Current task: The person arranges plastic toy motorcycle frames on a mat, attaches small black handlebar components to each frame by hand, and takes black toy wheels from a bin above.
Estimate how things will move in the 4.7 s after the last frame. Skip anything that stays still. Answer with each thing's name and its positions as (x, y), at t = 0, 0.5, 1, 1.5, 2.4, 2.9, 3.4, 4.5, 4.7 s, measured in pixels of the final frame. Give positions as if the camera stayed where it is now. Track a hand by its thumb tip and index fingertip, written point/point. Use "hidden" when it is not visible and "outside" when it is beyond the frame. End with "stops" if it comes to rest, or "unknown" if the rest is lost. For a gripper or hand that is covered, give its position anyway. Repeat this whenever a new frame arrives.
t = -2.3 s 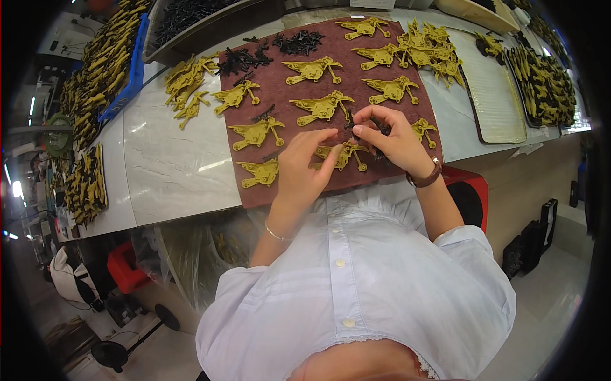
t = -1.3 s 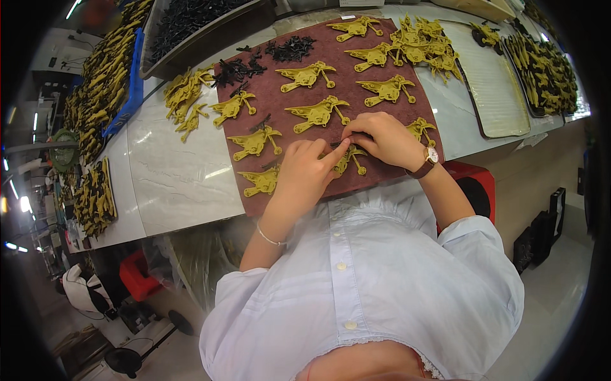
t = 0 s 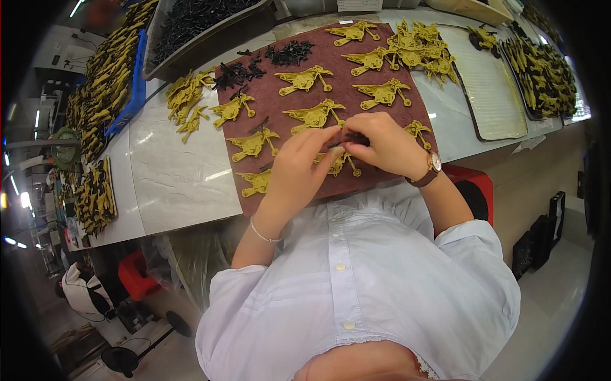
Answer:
black toy handlebar: (336, 144) (346, 131) (315, 88) (328, 90) hidden hidden hidden (320, 96) (320, 96)
black toy handlebar: hidden hidden hidden hidden hidden hidden (339, 83) (298, 67) (299, 64)
left hand: (335, 155)/(337, 133) (340, 138)/(339, 131) (310, 92)/(308, 84) (323, 94)/(329, 86) (322, 99)/(327, 90) (322, 103)/(328, 92) (346, 103)/(339, 95) (307, 69)/(302, 65) (304, 74)/(299, 64)
right hand: (344, 148)/(345, 136) (343, 153)/(340, 142) (340, 106)/(333, 98) (343, 137)/(343, 137) (340, 139)/(335, 131) (340, 128)/(326, 120) (335, 68)/(327, 74) (302, 59)/(300, 61) (305, 58)/(306, 60)

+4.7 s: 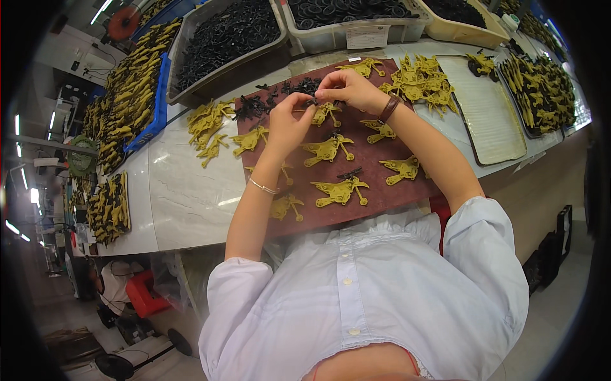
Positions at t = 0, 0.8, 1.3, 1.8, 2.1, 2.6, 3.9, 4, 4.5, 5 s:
black toy handlebar: (312, 101) (332, 98) (327, 97) hidden hidden hidden hidden hidden hidden hidden
black toy handlebar: hidden hidden (348, 90) (353, 66) (355, 54) (363, 57) stops
left hand: (316, 111)/(311, 101) (316, 127)/(326, 108) (334, 107)/(336, 90) (348, 92)/(343, 86) (354, 59)/(353, 53) (361, 59)/(360, 55) (370, 111)/(370, 94) stops
right hand: (317, 96)/(318, 97) (330, 83)/(332, 82) (364, 67)/(359, 62) (379, 82)/(369, 78) (377, 83)/(366, 76) (376, 83)/(368, 79) (379, 90)/(377, 82) (379, 89)/(378, 82) (393, 93)/(390, 78) (414, 83)/(414, 74)

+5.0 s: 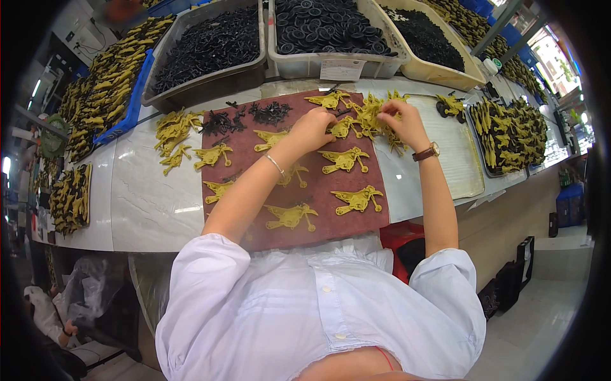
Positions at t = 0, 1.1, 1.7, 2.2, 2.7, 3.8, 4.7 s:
pile of yellow toy motorcycle frames: (380, 116) (400, 112) (399, 112) (393, 110) (395, 131) (400, 139) (400, 132)
left hand: (333, 139)/(336, 124) (332, 136)/(336, 122) (371, 134)/(376, 112) (388, 129)/(374, 95) (406, 163)/(389, 130) (398, 159)/(391, 131) (339, 113)/(339, 109)
right hand: (379, 119)/(381, 111) (371, 111)/(374, 95) (414, 153)/(427, 138) (394, 107)/(404, 94) (397, 112)/(401, 92) (421, 155)/(419, 144) (390, 180)/(391, 166)

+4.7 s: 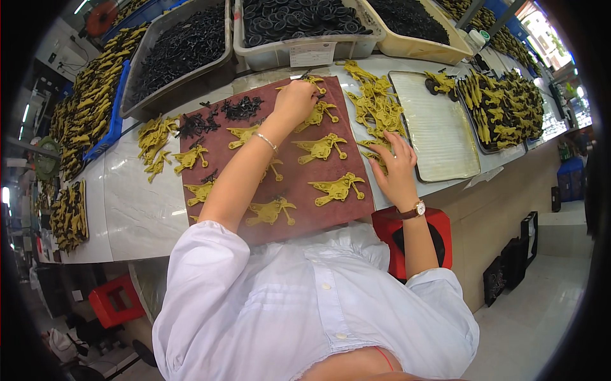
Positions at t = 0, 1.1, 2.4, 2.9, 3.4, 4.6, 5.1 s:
black toy handlebar: hidden hidden (210, 106) (279, 100) (331, 126) (325, 132) (325, 132)
left hand: (314, 99)/(314, 95) (315, 100)/(317, 95) (207, 108)/(216, 100) (282, 110)/(281, 88) (327, 135)/(335, 122) (223, 104)/(220, 103) (225, 108)/(221, 105)
right hand: (373, 163)/(373, 149) (319, 139)/(316, 124) (319, 132)/(315, 122) (332, 170)/(329, 156) (329, 177)/(325, 161) (331, 174)/(326, 160) (334, 174)/(329, 159)

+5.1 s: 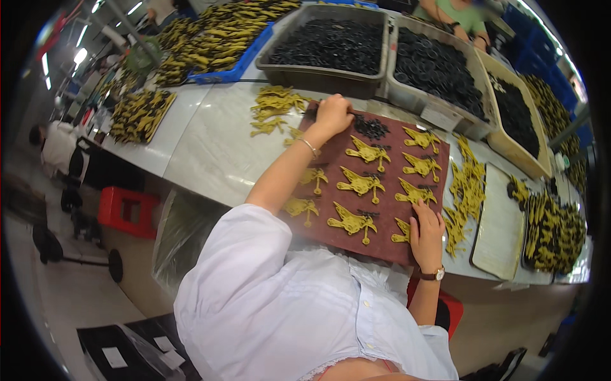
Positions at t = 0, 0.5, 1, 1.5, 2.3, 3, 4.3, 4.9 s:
black toy handlebar: (351, 111) (381, 170) (416, 265) (449, 255) (420, 219) (425, 219) hidden hidden
left hand: (351, 117)/(348, 114) (381, 176)/(379, 167) (415, 269)/(418, 258) (407, 281)/(419, 267) (414, 264)/(421, 232) (420, 266)/(427, 239) (412, 253)/(420, 226) (409, 269)/(424, 238)
right hand: (413, 222)/(416, 208) (418, 223)/(422, 209) (420, 267)/(423, 261) (451, 254)/(451, 252) (427, 217)/(427, 217) (438, 217)/(434, 215) (428, 235)/(432, 220) (430, 242)/(445, 222)

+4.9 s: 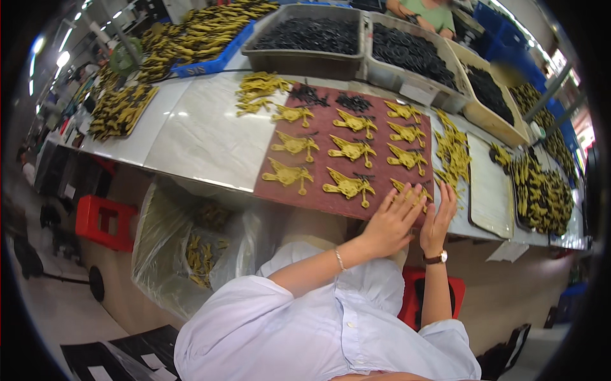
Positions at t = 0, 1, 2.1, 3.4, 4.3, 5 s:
handful of black toy wheels: hidden hidden hidden hidden (382, 193) (373, 211)
left hand: (412, 237)/(423, 199) (243, 147)/(216, 134) (245, 143)/(220, 131) (241, 143)/(220, 131) (333, 179)/(358, 176) (335, 187)/(359, 189)
right hand: (429, 205)/(440, 184) (381, 77)/(389, 51) (389, 74)/(401, 63) unknown

